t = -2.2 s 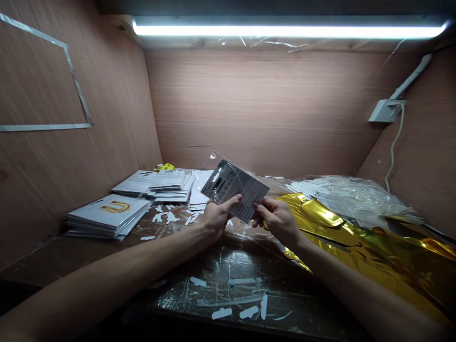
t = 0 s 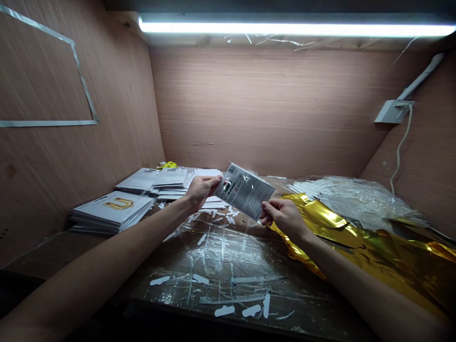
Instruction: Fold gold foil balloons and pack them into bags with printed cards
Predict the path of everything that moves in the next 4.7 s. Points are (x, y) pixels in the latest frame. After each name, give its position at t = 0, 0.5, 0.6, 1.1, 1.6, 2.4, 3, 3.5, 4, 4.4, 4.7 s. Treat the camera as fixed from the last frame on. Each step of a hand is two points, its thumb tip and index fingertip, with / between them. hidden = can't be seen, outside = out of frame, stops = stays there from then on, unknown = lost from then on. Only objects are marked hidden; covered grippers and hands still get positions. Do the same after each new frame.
clear bag with printed card: (244, 192) (244, 194) (244, 194) (243, 196) (243, 192) (238, 191) (234, 193) stops
thin white straw: hidden hidden hidden hidden hidden hidden hidden hidden hidden (299, 173) (275, 176)
left hand: (225, 177)/(225, 181) (227, 180)/(225, 184) (226, 179)/(224, 182) (227, 181)/(224, 186) (233, 185)/(233, 185) (237, 187)/(234, 184) (231, 187)/(230, 184) (229, 186)/(231, 186) (230, 187)/(231, 187) (230, 187)/(232, 189) (226, 185)/(227, 189)
right hand: (260, 202)/(263, 217) (259, 204)/(262, 218) (259, 204)/(262, 218) (257, 205)/(261, 219) (251, 205)/(256, 219) (258, 207)/(263, 219) (297, 193)/(301, 191) unknown

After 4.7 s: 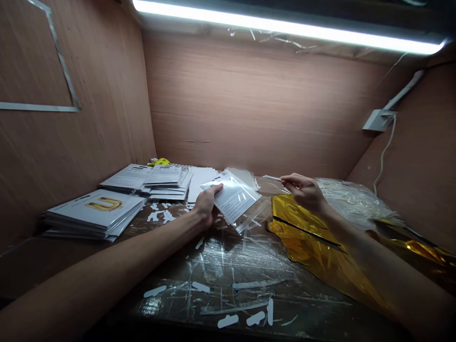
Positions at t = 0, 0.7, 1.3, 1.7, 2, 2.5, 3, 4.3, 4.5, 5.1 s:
clear bag with printed card: (233, 197) (231, 198) (235, 198) (241, 207) (241, 208) (236, 204) (241, 198) (246, 198) (247, 197) (246, 193)
thin white straw: (273, 178) (263, 203) (262, 196) hidden hidden hidden hidden hidden hidden hidden
left hand: (224, 186)/(225, 190) (224, 186)/(224, 189) (227, 189)/(227, 191) (236, 196)/(236, 197) (235, 195)/(237, 197) (230, 191)/(234, 194) (248, 217)/(250, 212) (246, 211)/(248, 211) (248, 212)/(248, 211) (245, 206)/(248, 209)
right hand: (281, 182)/(277, 182) (274, 203)/(269, 205) (270, 203)/(264, 200) (264, 211)/(262, 187) (264, 216)/(256, 194) (267, 216)/(254, 208) (263, 212)/(256, 209) (253, 224)/(251, 230) (254, 224)/(253, 228) (254, 223)/(246, 221)

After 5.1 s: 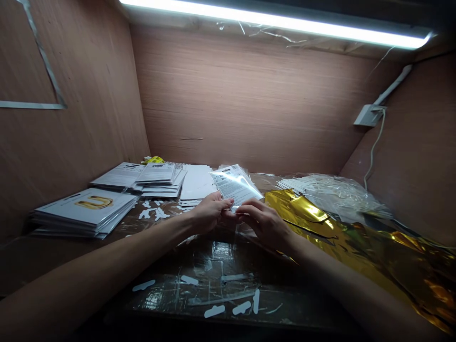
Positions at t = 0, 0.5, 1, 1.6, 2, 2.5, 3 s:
clear bag with printed card: (236, 188) (236, 193) (235, 191) (232, 192) (233, 215) stops
left hand: (236, 202)/(238, 204) (238, 205)/(239, 206) (234, 202)/(237, 204) (225, 201)/(228, 198) (231, 208)/(215, 212) (229, 229)/(228, 233) (212, 224)/(226, 232)
right hand: (243, 217)/(236, 215) (242, 221)/(239, 223) (245, 213)/(244, 218) (256, 216)/(251, 201) (256, 228)/(255, 233) (252, 227)/(251, 228) (250, 226)/(250, 228)

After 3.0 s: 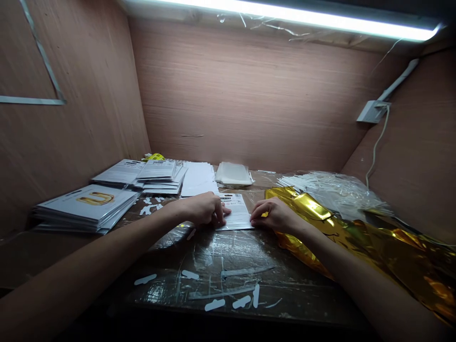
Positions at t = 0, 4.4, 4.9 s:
clear bag with printed card: (234, 211) (93, 198) (93, 198)
gold foil balloon: (324, 229) (242, 227) (244, 227)
left hand: (212, 220)/(226, 228) (209, 304)/(237, 254) (232, 267)/(238, 277)
right hand: (250, 223)/(250, 225) (311, 190)/(303, 183) (322, 178)/(316, 170)

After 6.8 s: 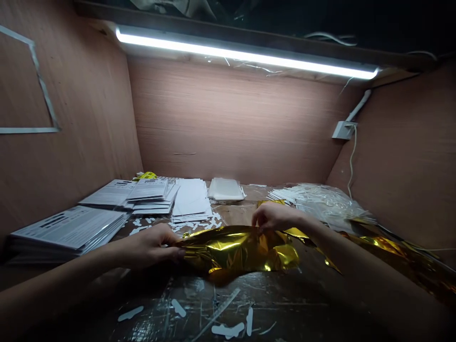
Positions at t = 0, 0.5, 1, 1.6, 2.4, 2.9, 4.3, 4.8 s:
gold foil balloon: (234, 250) (224, 242) (221, 243) (218, 242) (229, 242) (225, 236) (224, 242) (226, 232)
right hand: (262, 232)/(254, 229) (236, 244)/(225, 233) (236, 262)/(221, 249) (236, 263)/(221, 252) (237, 264)/(223, 254) (237, 263)/(225, 262) (238, 264)/(222, 254) (236, 256)/(226, 246)

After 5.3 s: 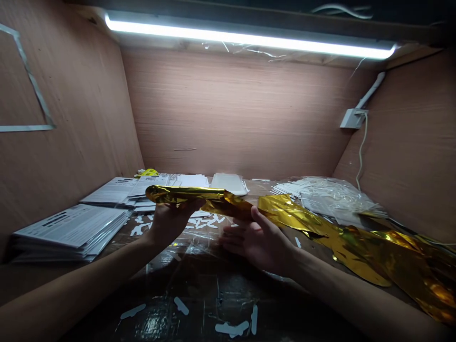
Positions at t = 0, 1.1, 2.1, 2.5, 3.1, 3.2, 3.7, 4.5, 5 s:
gold foil balloon: (210, 199) (231, 239) (215, 239) (218, 241) (221, 258) (221, 259) (226, 241) (232, 244) (236, 243)
left hand: (204, 201)/(199, 196) (214, 251)/(219, 264) (212, 243)/(214, 246) (209, 236)/(215, 236) (219, 269)/(227, 271) (219, 273)/(230, 278) (229, 259)/(231, 257) (242, 246)/(220, 246) (238, 248)/(241, 250)
right hand: (251, 206)/(219, 223) (254, 222)/(251, 219) (249, 231)/(234, 229) (247, 235)/(236, 237) (236, 251)/(231, 260) (236, 252)/(231, 260) (237, 250)/(230, 257) (243, 248)/(239, 236) (245, 248)/(235, 219)

